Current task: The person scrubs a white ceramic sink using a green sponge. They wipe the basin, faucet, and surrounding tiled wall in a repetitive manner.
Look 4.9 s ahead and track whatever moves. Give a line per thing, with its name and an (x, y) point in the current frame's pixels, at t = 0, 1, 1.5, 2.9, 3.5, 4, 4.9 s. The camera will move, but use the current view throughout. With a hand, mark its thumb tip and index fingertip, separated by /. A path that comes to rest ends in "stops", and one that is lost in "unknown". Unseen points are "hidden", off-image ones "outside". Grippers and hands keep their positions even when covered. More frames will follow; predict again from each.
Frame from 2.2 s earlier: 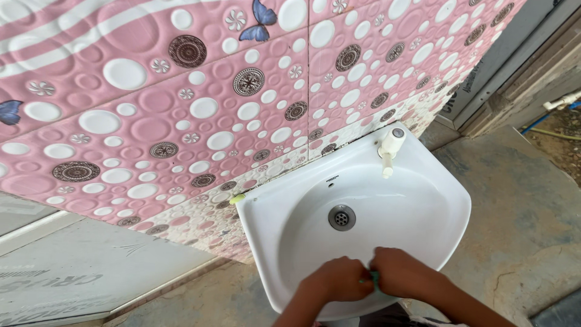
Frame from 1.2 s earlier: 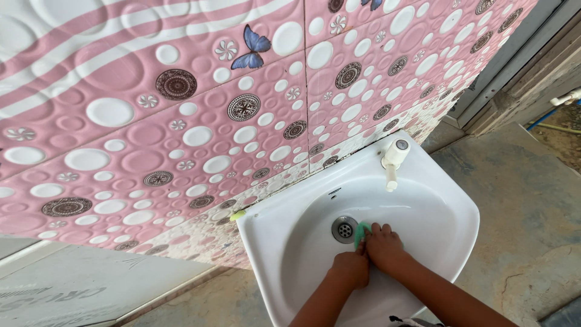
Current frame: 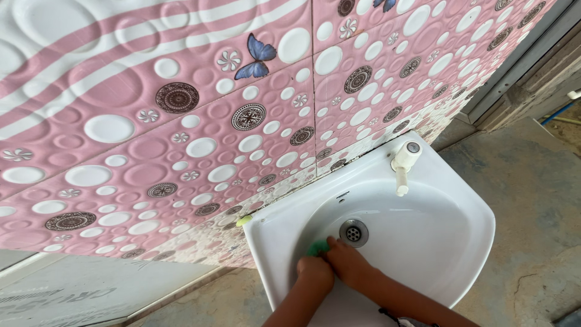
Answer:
green sponge: (319, 250) (341, 275) (337, 241) (355, 244) (340, 287) (321, 251) (376, 263)
left hand: (322, 278)/(321, 275) (330, 298)/(332, 295) (338, 265)/(337, 264) (357, 275)/(357, 270) (328, 297)/(328, 296) (325, 276)/(322, 272) (365, 290)/(371, 263)
right hand: (330, 261)/(321, 258) (356, 285)/(353, 281) (352, 249)/(347, 247) (370, 245)/(370, 243) (354, 296)/(333, 266) (334, 258)/(329, 256) (385, 262)/(378, 260)

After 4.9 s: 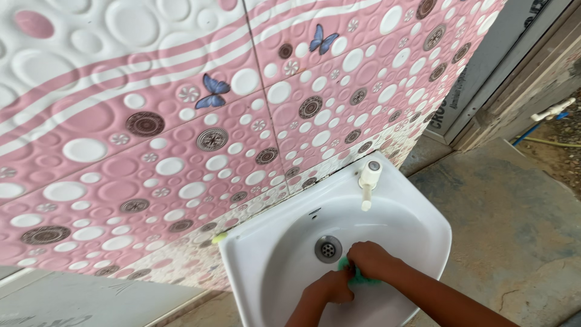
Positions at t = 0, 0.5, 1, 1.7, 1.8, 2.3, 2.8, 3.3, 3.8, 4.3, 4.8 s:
green sponge: (355, 271) (355, 244) (318, 298) (349, 293) (335, 297) (347, 304) (355, 291) (362, 296) (370, 284) (302, 309) (291, 268)
left hand: (345, 297)/(351, 272) (350, 273)/(353, 244) (301, 299)/(302, 296) (336, 303)/(336, 301) (327, 305)/(323, 305) (345, 318)/(338, 318) (353, 303)/(350, 307) (361, 316)/(356, 309) (369, 292)/(360, 301) outside (297, 304)/(287, 279)
right hand: (364, 269)/(357, 268) (367, 248)/(365, 245) (320, 293)/(318, 290) (361, 294)/(357, 290) (345, 303)/(339, 300) (357, 310)/(349, 305) (367, 299)/(358, 291) (375, 295)/(365, 294) (384, 285)/(373, 282) (327, 325)/(301, 320) (312, 301)/(289, 274)

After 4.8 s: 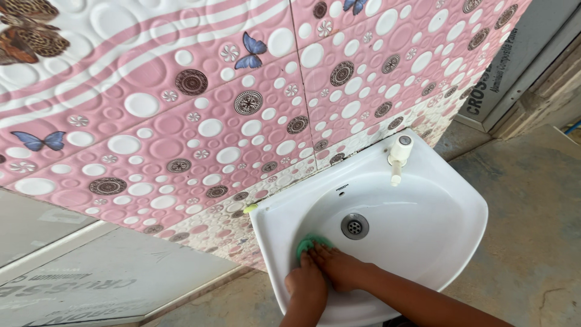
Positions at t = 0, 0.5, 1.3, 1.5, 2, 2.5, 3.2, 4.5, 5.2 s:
green sponge: (310, 246) (326, 224) (325, 216) (330, 217) (306, 258) (332, 216) (306, 255) (313, 231) (296, 224)
left hand: (315, 280)/(306, 257) (317, 272)/(313, 241) (323, 257)/(321, 223) (322, 255)/(320, 221) (312, 278)/(299, 262) (328, 245)/(323, 217) (313, 279)/(304, 259) (312, 259)/(305, 227) (290, 241)/(287, 224)
right hand: (330, 277)/(308, 251) (345, 255)/(326, 222) (332, 251)/(325, 216) (340, 246)/(331, 212) (334, 280)/(307, 252) (346, 240)/(335, 210) (327, 275)/(303, 249) (330, 256)/(313, 221) (311, 245)/(297, 219)

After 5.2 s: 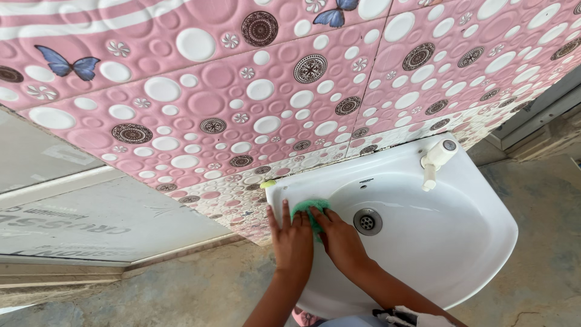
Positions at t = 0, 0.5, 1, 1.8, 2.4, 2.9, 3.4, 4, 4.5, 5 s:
green sponge: (311, 213) (345, 185) (371, 175) (322, 202) (371, 184) (372, 196) (373, 193) (378, 193) (394, 185) (384, 192)
left hand: (303, 229)/(302, 211) (340, 199)/(338, 186) (362, 202)/(364, 180) (316, 225)/(314, 203) (355, 212)/(369, 184) (357, 218)/(372, 191) (357, 220)/(370, 192) (363, 221)/(379, 191) (374, 216)/(391, 185) (367, 219)/(381, 193)
right hand: (324, 236)/(313, 207) (355, 196)/(345, 184) (378, 190)/(376, 174) (335, 211)/(321, 195) (373, 215)/(379, 182) (374, 219)/(376, 191) (370, 219)/(375, 188) (373, 222)/(378, 195) (379, 213)/(395, 186) (374, 222)/(384, 195)

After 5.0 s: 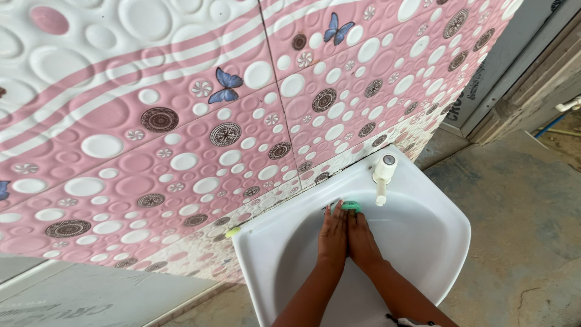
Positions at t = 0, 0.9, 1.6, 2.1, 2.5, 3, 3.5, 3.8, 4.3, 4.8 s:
green sponge: (350, 209) (350, 207) (342, 217) (302, 250) (314, 243) (350, 223) (358, 269) (311, 277) (312, 230) (308, 235)
left hand: (340, 238)/(347, 210) (339, 236)/(347, 207) (333, 243)/(335, 217) (308, 291)/(306, 265) (323, 271)/(318, 253) (343, 249)/(348, 227) (347, 283)/(344, 281) (307, 271)/(305, 268) (290, 256)/(299, 237) (298, 255)/(302, 228)
right hand: (348, 239)/(351, 211) (344, 236)/(353, 210) (337, 239)/(342, 216) (313, 280)/(306, 269) (324, 260)/(317, 252) (364, 239)/(362, 237) (367, 273)/(365, 270) (311, 289)/(313, 277) (312, 234)/(320, 221) (303, 246)/(301, 236)

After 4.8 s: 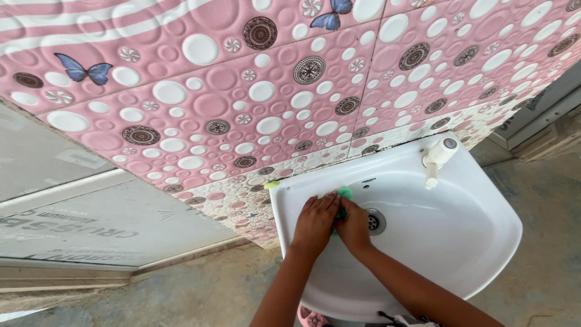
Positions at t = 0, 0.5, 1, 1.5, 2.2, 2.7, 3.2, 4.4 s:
green sponge: (342, 204) (370, 191) (371, 185) (340, 199) (338, 207) (363, 201) (311, 254) (322, 235)
left hand: (329, 221)/(339, 196) (335, 230)/(340, 192) (336, 232)/(337, 191) (335, 203)/(334, 189) (333, 199)/(332, 189) (338, 201)/(334, 189) (325, 195)/(325, 186) (326, 254)/(325, 245)
right hand: (335, 214)/(334, 204) (371, 197)/(375, 187) (373, 192)/(376, 181) (338, 208)/(339, 203) (339, 209)/(339, 204) (365, 205)/(369, 201) (319, 254)/(310, 245) (325, 254)/(323, 247)

